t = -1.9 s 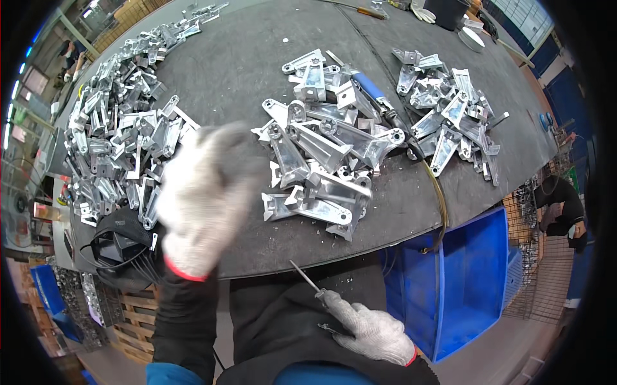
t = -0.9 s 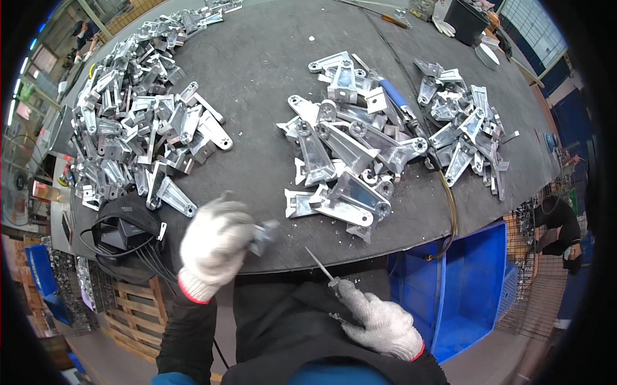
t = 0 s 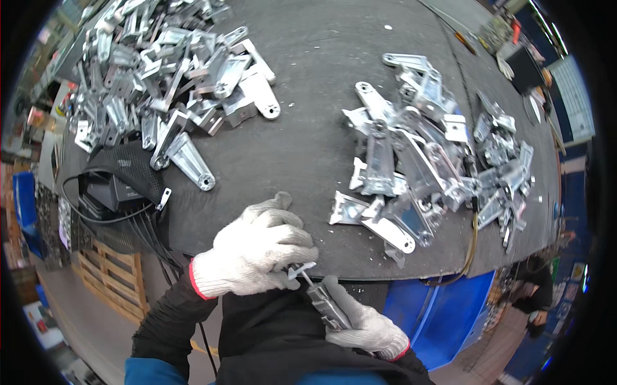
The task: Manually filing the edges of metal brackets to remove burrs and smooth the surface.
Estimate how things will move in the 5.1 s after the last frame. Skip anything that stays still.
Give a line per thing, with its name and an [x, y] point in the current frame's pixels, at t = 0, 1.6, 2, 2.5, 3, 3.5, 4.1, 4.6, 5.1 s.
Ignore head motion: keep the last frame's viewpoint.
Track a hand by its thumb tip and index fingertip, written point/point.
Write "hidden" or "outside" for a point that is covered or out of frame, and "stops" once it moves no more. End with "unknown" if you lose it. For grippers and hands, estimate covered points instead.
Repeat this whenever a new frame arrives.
handheld filing tool: [323, 300] [336, 304] [326, 295] [315, 287] [352, 292] [346, 291] [328, 297] [322, 298] [332, 302]
silver metal bracket: [300, 269] [283, 254] [287, 250] [297, 251] [388, 207] [388, 184] stops
silver metal bracket: [191, 162] [191, 162] [191, 162] [191, 162] [191, 162] [208, 181] [286, 246] [284, 262] [297, 273]
left hand: [289, 288]/[313, 256] [271, 261]/[269, 244] [274, 260]/[275, 249] [280, 261]/[281, 252] [364, 213]/[374, 184] [202, 180]/[211, 159] [282, 279]/[288, 222] [271, 283]/[300, 247] [292, 281]/[312, 255]
right hand: [329, 334]/[329, 277] [335, 343]/[344, 294] [325, 338]/[335, 276] [319, 332]/[322, 282] [344, 329]/[354, 283] [345, 328]/[350, 283] [329, 338]/[338, 293] [337, 328]/[331, 289] [336, 332]/[339, 301]

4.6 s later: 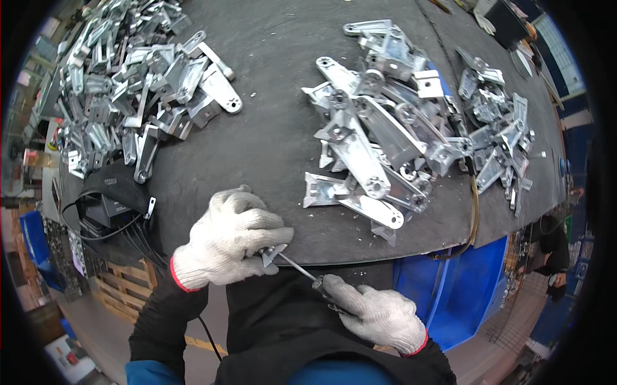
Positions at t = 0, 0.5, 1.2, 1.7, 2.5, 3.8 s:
handheld filing tool: [321, 286] [334, 289] [349, 297] [353, 309] [351, 312] [337, 300]
silver metal bracket: [272, 253] [294, 266] hidden hidden hidden [291, 257]
left hand: [265, 276]/[287, 236] [285, 272]/[300, 243] [290, 271]/[299, 247] [288, 272]/[297, 251] [293, 268]/[297, 251] [276, 272]/[292, 237]
right hand: [340, 316]/[329, 275] [341, 320]/[341, 288] [352, 322]/[346, 288] [342, 325]/[351, 290] [345, 324]/[358, 313] [335, 336]/[351, 284]

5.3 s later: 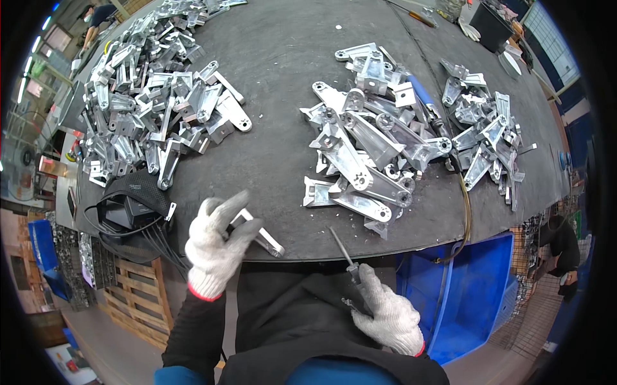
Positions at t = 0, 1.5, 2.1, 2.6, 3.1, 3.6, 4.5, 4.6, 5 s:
handheld filing tool: [355, 272] [339, 273] [344, 273] [333, 279] [326, 274] [349, 284] [338, 286] [332, 288] [334, 291]
silver metal bracket: [258, 234] [300, 206] [377, 152] stops
silver metal bracket: [233, 112] [233, 112] [247, 113] [291, 225] [299, 235] [272, 226] [290, 244] [288, 252] [289, 255]
left hand: [258, 228]/[244, 196] [281, 221]/[277, 206] [239, 126]/[244, 120] [285, 238]/[284, 222] [287, 247]/[287, 234] [278, 239]/[276, 227] [286, 267]/[303, 224] [281, 273]/[303, 234] [282, 274]/[303, 239]
right hand: [355, 313]/[363, 267] [340, 317]/[341, 266] [346, 309]/[345, 268] [337, 322]/[345, 271] [327, 315]/[336, 256] [349, 324]/[345, 279] [343, 321]/[345, 273] [345, 321]/[339, 275] [353, 324]/[338, 283]

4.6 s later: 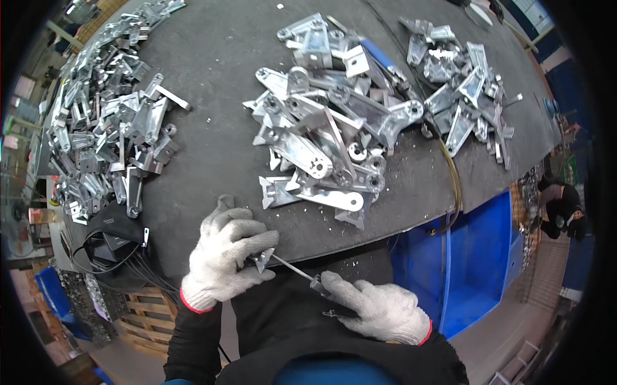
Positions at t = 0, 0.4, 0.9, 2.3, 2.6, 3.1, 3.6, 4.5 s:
handheld filing tool: [319, 285] [322, 287] [329, 287] [343, 297] [351, 295] [360, 294] [361, 305] [351, 256]
silver metal bracket: [262, 258] [264, 261] [278, 268] hidden [290, 266] [278, 265] [266, 264] [246, 285]
left hand: [264, 278]/[274, 237] [265, 279]/[275, 241] [277, 274]/[287, 246] [281, 271]/[284, 248] [278, 274]/[283, 251] [280, 274]/[285, 251] [264, 284]/[270, 245] [259, 320]/[250, 264]
right hand: [340, 315]/[324, 271] [348, 318]/[324, 279] [347, 312]/[329, 283] [331, 321]/[334, 284] [343, 304]/[347, 271] [357, 320]/[362, 292] [354, 317]/[363, 304] [359, 297]/[362, 247]

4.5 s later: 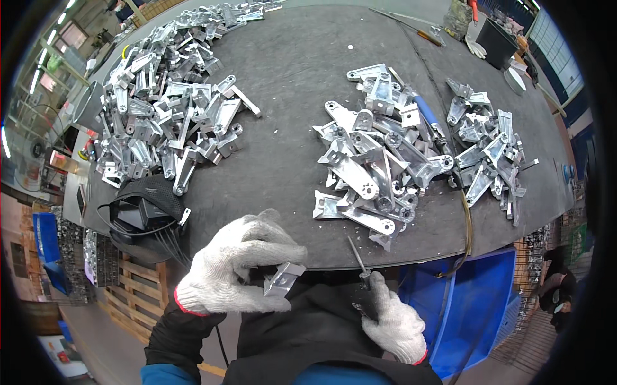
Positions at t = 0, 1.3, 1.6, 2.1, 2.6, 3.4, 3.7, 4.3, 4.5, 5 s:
handheld filing tool: [367, 280] [365, 286] [350, 294] [323, 285] [329, 275] [332, 304] [332, 305] [344, 319] stops
silver metal bracket: [282, 278] [369, 134] stops
silver metal bracket: [245, 100] [258, 205] [296, 240] [300, 244] [298, 237] [288, 238] [303, 273] [319, 290] stops
left hand: [286, 310]/[298, 257] [242, 206]/[261, 167] [286, 251]/[288, 234] [288, 258]/[291, 243] [286, 246]/[287, 235] [272, 280]/[298, 241] [288, 288]/[313, 260] [302, 285]/[317, 268] stops
right hand: [365, 319]/[379, 273] [358, 320]/[376, 278] [349, 329]/[357, 290] [326, 319]/[329, 265] [340, 312]/[325, 275] [335, 342]/[335, 302] [335, 340]/[338, 300] [334, 338]/[354, 301] [339, 342]/[360, 305] [339, 341]/[361, 304]

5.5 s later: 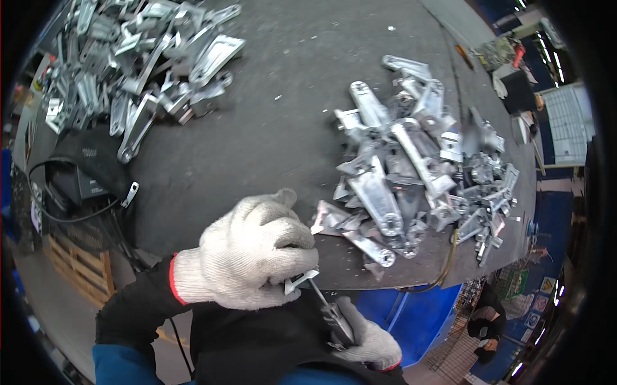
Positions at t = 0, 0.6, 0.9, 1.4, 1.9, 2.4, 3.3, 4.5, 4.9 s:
handheld filing tool: [335, 321] [327, 307] [326, 307] [310, 308] [313, 310] [314, 313] [328, 298] [313, 294] [294, 296]
silver metal bracket: [300, 280] [365, 189] stops
silver metal bracket: [138, 128] [163, 151] [179, 164] [270, 276] [274, 283] [277, 268] [284, 237] [288, 245] [281, 248]
left hand: [295, 285]/[319, 262] [214, 118]/[215, 61] [173, 168]/[172, 147] [265, 294]/[298, 254] [272, 297]/[303, 267] [278, 299]/[304, 275] [262, 247]/[270, 225] [258, 251]/[260, 244] [253, 254]/[253, 250]
right hand: [329, 358]/[333, 309] [317, 334]/[334, 288] [314, 334]/[334, 285] [307, 342]/[319, 297] [310, 336]/[318, 295] [307, 342]/[319, 291] [316, 335]/[340, 284] [306, 332]/[319, 286] [299, 341]/[299, 278]

